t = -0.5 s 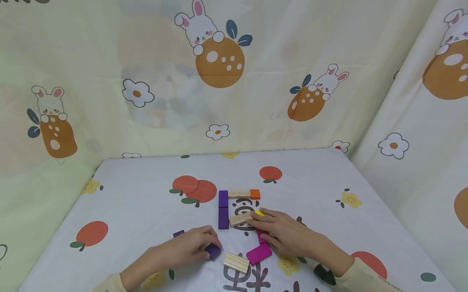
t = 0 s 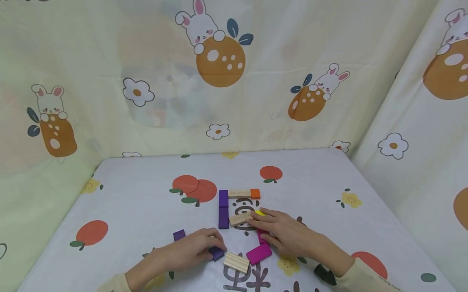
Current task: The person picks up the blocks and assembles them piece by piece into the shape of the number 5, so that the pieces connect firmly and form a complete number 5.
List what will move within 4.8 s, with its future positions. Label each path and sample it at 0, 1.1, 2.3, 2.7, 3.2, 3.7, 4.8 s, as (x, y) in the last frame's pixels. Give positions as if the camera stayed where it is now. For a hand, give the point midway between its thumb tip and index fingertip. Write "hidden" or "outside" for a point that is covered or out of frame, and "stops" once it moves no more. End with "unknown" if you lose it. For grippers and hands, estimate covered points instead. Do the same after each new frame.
small purple cube block: (179, 235) (179, 235) (179, 235) (180, 236) (185, 232) (197, 234) hidden
left hand: (227, 252) (229, 243) (193, 233) (191, 237) (195, 233) (208, 235) unknown

